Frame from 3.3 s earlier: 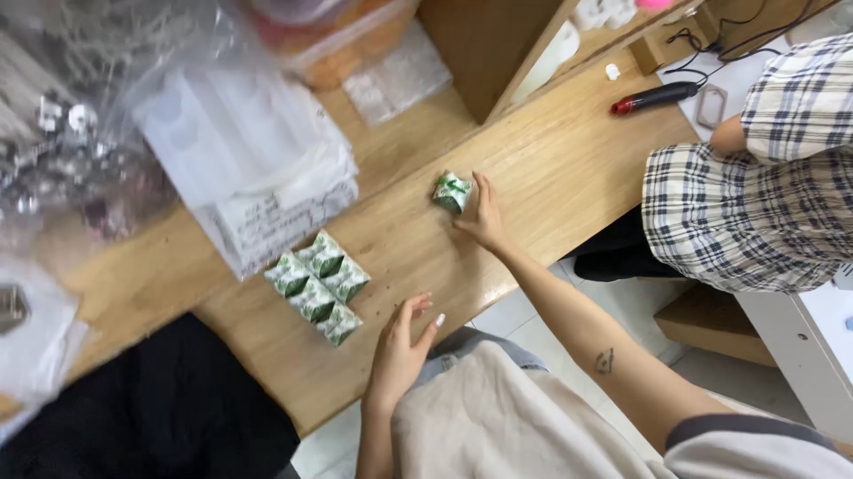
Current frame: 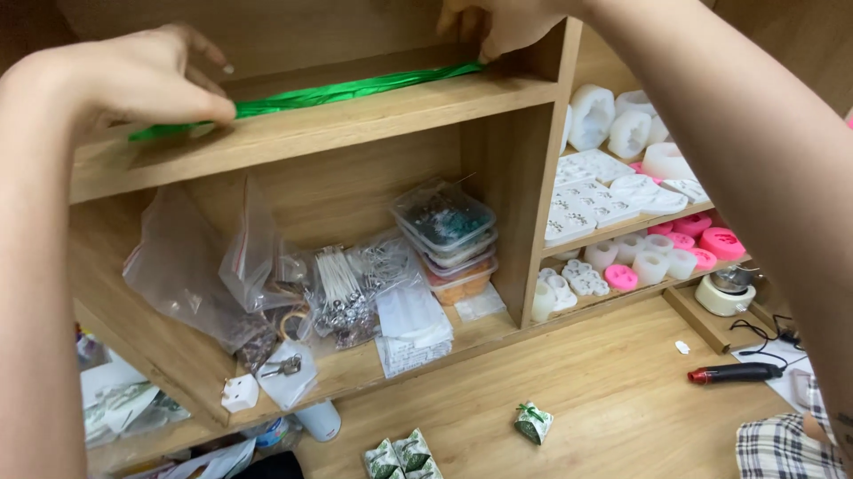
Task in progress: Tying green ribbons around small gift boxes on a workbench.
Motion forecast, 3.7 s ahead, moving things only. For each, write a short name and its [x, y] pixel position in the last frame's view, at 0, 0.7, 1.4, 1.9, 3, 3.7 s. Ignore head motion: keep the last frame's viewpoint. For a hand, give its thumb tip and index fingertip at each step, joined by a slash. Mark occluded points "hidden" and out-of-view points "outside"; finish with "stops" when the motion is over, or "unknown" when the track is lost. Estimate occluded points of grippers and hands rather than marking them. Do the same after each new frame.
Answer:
bundle of green ribbons: [320, 96] [326, 102] [328, 113] [268, 109] [245, 110] [264, 104]
left hand: [222, 119]/[207, 61] [188, 129]/[185, 128] [148, 136]/[147, 112] [150, 153]/[180, 114] [155, 151]/[180, 106] [168, 126]/[156, 123]
right hand: [487, 58]/[447, 24] [488, 68]/[477, 55] [363, 63]/[341, 37] [302, 108]/[266, 84] [245, 114]/[222, 103] [250, 87]/[269, 77]

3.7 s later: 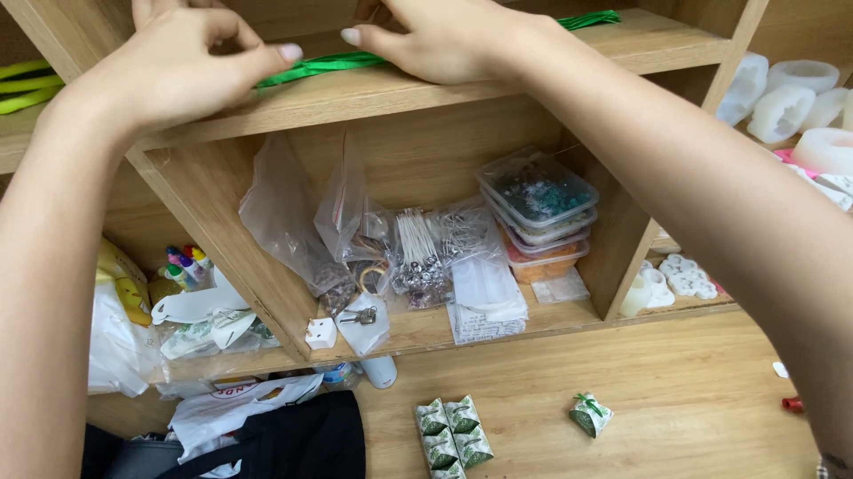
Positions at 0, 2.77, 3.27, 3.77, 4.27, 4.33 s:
single green ribbon: hidden [202, 412] [499, 464] outside [580, 458] [576, 458]
left hand: [273, 73]/[261, 70] [119, 391]/[108, 409] [483, 461]/[471, 447] outside [449, 474]/[434, 470] [449, 458]/[432, 450]

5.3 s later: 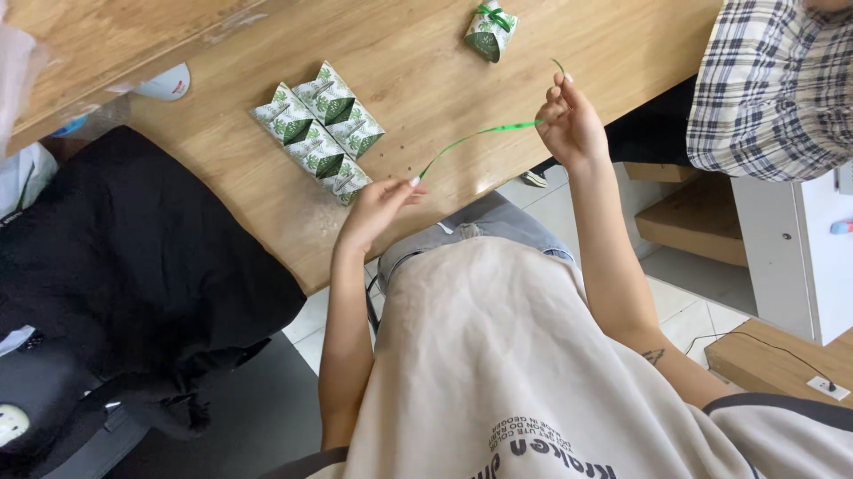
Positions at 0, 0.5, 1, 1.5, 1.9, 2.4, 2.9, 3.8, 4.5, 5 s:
single green ribbon: [482, 132] [445, 156] [440, 189] [459, 163] [449, 151] [435, 153] [439, 163] [409, 134] [463, 109] [346, 151]
leaf-patterned gift box: [348, 181] [342, 177] [407, 170] [445, 122] [440, 114] [435, 116] [435, 124] [439, 136] [510, 164] [339, 259]
left hand: [408, 182]/[418, 187] [357, 205]/[324, 171] [415, 188]/[389, 169] [454, 133]/[428, 121] [452, 135]/[420, 95] [421, 116]/[420, 104] [426, 121]/[422, 118] [383, 140]/[393, 138] [470, 142]/[475, 97] [206, 254]/[238, 186]
right hand: [571, 79]/[560, 78] [459, 151]/[457, 156] [456, 166]/[449, 169] [466, 133]/[461, 133] [447, 123]/[446, 125] [442, 127]/[437, 129] [439, 130]/[437, 134] [453, 127]/[451, 120] [540, 145]/[529, 133] [329, 213]/[314, 192]

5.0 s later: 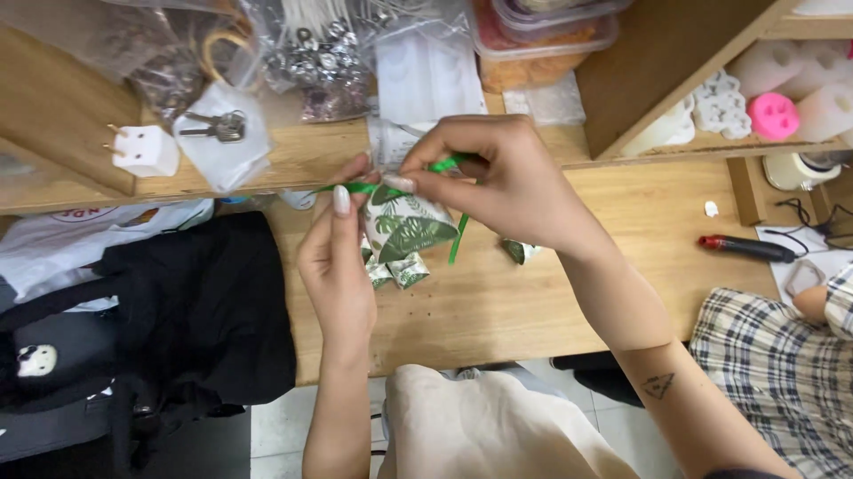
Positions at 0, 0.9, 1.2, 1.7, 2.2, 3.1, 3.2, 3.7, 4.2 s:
single green ribbon: [433, 169] [311, 122] [302, 107] [280, 119] [236, 122] [271, 121] [271, 121] [302, 110] [298, 110]
leaf-patterned gift box: [407, 222] [310, 152] [328, 140] [325, 146] [309, 144] [320, 128] [322, 127] [342, 131] [342, 133]
left hand: [345, 197]/[373, 177] [281, 122]/[290, 110] [285, 112]/[297, 113] [282, 125]/[287, 127] [282, 120]/[284, 114] [289, 118]/[281, 111] [286, 117]/[277, 104] [318, 121]/[272, 109] [314, 112]/[306, 90]
right hand: [416, 184]/[414, 174] [348, 138]/[327, 93] [375, 141]/[327, 120] [366, 145]/[316, 127] [273, 124]/[258, 98] [287, 77]/[267, 65] [293, 75]/[276, 63] [306, 80]/[295, 65] [304, 62]/[300, 48]

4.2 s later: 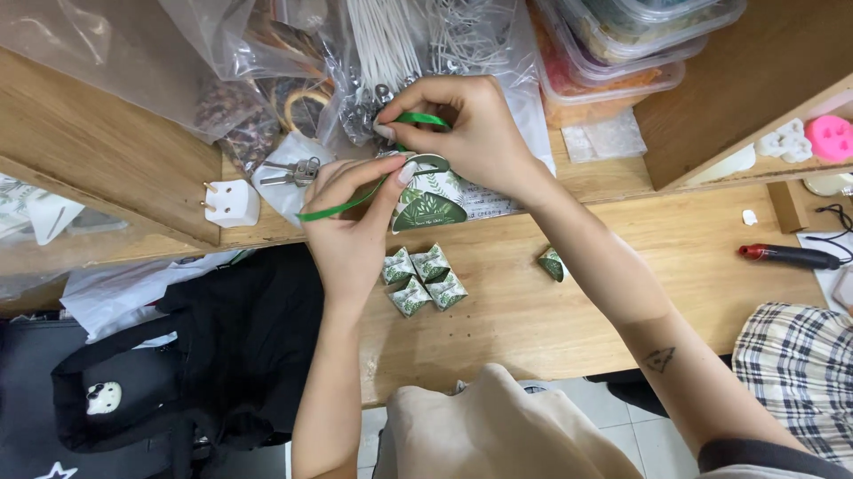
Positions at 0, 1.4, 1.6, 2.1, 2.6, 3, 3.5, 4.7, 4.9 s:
single green ribbon: [386, 176] [380, 167] [382, 176] [404, 198] [391, 201] [385, 209] [393, 176] [369, 171] [366, 172]
leaf-patterned gift box: [428, 194] [399, 198] [411, 197] [409, 196] [407, 187] [400, 187] [410, 199] [419, 197] [420, 197]
left hand: [402, 176]/[396, 158] [385, 174]/[369, 161] [384, 174]/[370, 164] [383, 178]/[368, 167] [383, 172]/[368, 161] [381, 175]/[366, 164] [377, 182]/[352, 151] [394, 189]/[380, 165] [395, 189]/[383, 167]
right hand: [393, 131]/[389, 118] [441, 272]/[418, 181] [462, 226]/[426, 167] outside/[477, 459] [427, 221]/[393, 227] [410, 225]/[400, 214] [389, 138]/[393, 102] [363, 130]/[356, 66] [359, 126]/[357, 71]

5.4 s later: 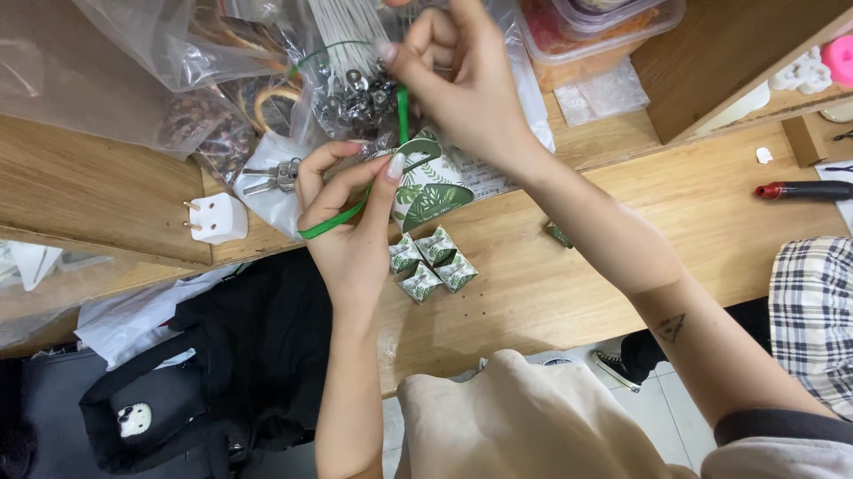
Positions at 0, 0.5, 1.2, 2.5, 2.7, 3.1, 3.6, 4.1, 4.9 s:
single green ribbon: [401, 122] [409, 127] [421, 146] [405, 177] [414, 197] [422, 173] [422, 170] [426, 162] [414, 165]
left hand: [395, 172]/[387, 161] [393, 169]/[386, 161] [393, 163]/[384, 158] [393, 166]/[386, 160] [396, 167]/[385, 163] [405, 163]/[397, 159] [406, 162]/[402, 156] [409, 147]/[405, 141] [395, 153]/[385, 148]
right hand: [390, 53]/[403, 14] [424, 78]/[381, 79] [448, 128]/[455, 110] [522, 264]/[439, 190] [515, 371]/[454, 312] [499, 399]/[493, 377] [568, 358]/[552, 332] [576, 386]/[558, 366] [493, 218]/[495, 205]

